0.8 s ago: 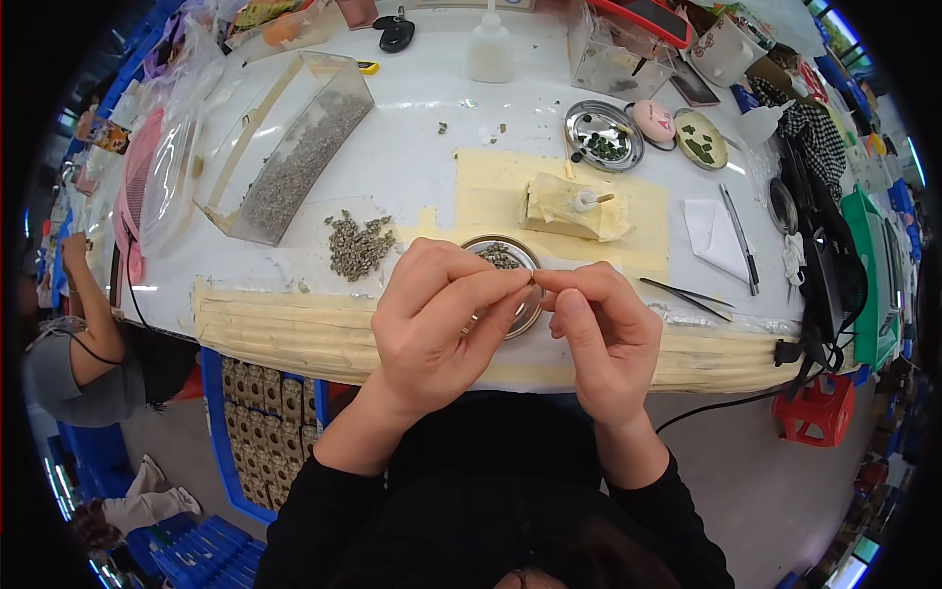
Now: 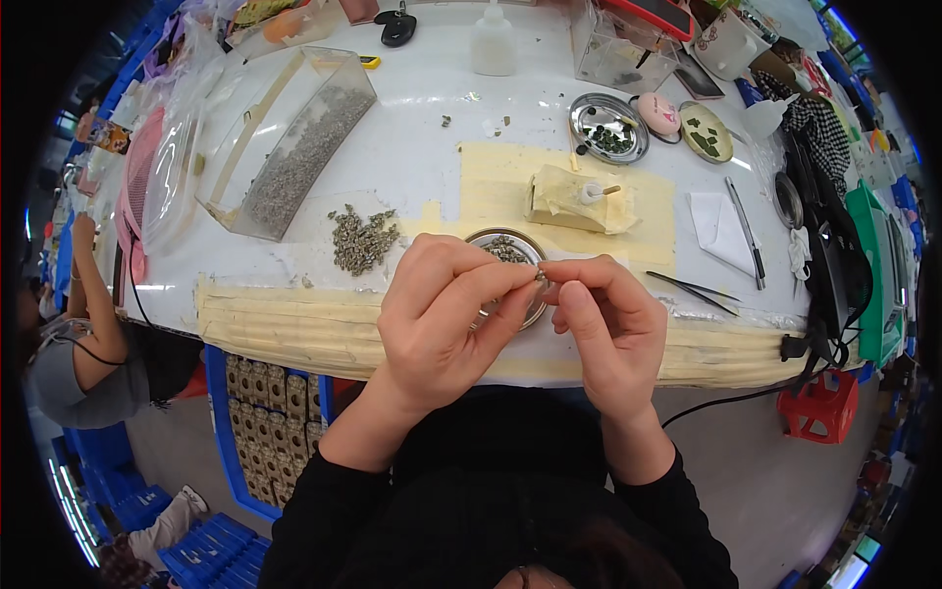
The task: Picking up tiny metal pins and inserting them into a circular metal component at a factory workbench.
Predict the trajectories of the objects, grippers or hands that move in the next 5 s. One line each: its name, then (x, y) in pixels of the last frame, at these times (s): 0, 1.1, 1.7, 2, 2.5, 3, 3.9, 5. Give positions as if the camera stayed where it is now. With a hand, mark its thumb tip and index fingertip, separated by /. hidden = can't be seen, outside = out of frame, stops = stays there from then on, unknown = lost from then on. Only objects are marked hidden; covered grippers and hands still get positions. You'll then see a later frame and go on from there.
tiny metal component: (540, 277) (544, 279) (541, 273) (543, 271) (535, 303) (542, 309) (546, 286) (543, 278)
left hand: (524, 284)/(524, 271) (524, 286)/(527, 271) (516, 279)/(525, 265) (518, 278)/(523, 262) (523, 311)/(519, 302) (528, 311)/(526, 305) (524, 292)/(526, 279) (526, 285)/(526, 271)
right hand: (555, 295)/(547, 271) (557, 297)/(542, 278) (557, 306)/(544, 282) (557, 297)/(550, 270) (540, 308)/(534, 296) (544, 313)/(548, 302) (560, 303)/(542, 284) (566, 306)/(555, 277)

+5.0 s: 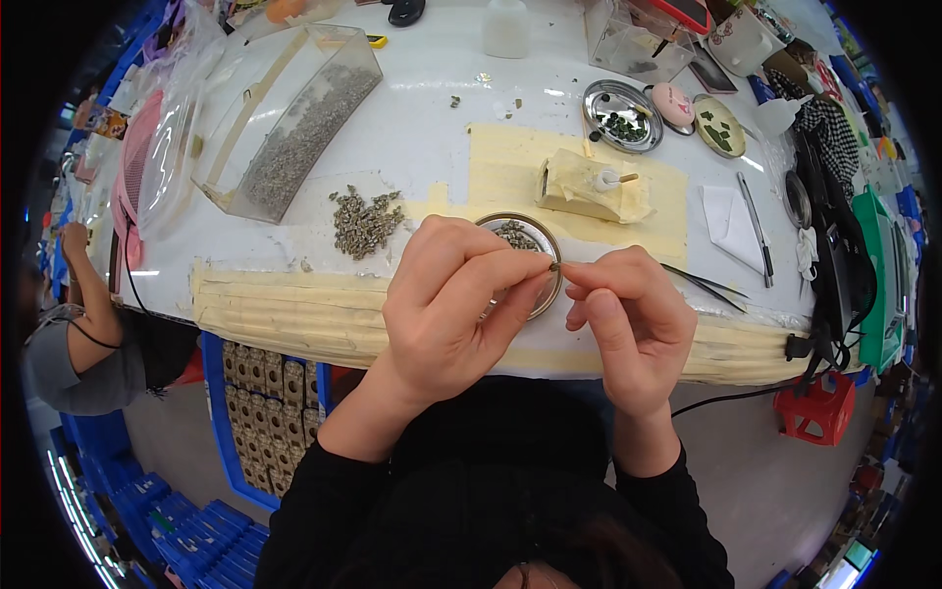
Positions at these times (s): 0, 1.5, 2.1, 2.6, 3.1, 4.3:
tiny metal component: (555, 267) (508, 267) hidden hidden hidden hidden
tiny metal component: hidden hidden hidden (390, 240) (507, 259) (554, 277)
left hand: (536, 273)/(539, 259) (488, 274)/(490, 260) (420, 250)/(420, 232) (376, 248)/(369, 240) (489, 257)/(491, 253) (538, 301)/(542, 282)
right hand: (578, 296)/(567, 266) (607, 279)/(590, 263) (607, 283)/(589, 271) (606, 279)/(588, 267) (565, 298)/(572, 270) (564, 292)/(560, 255)

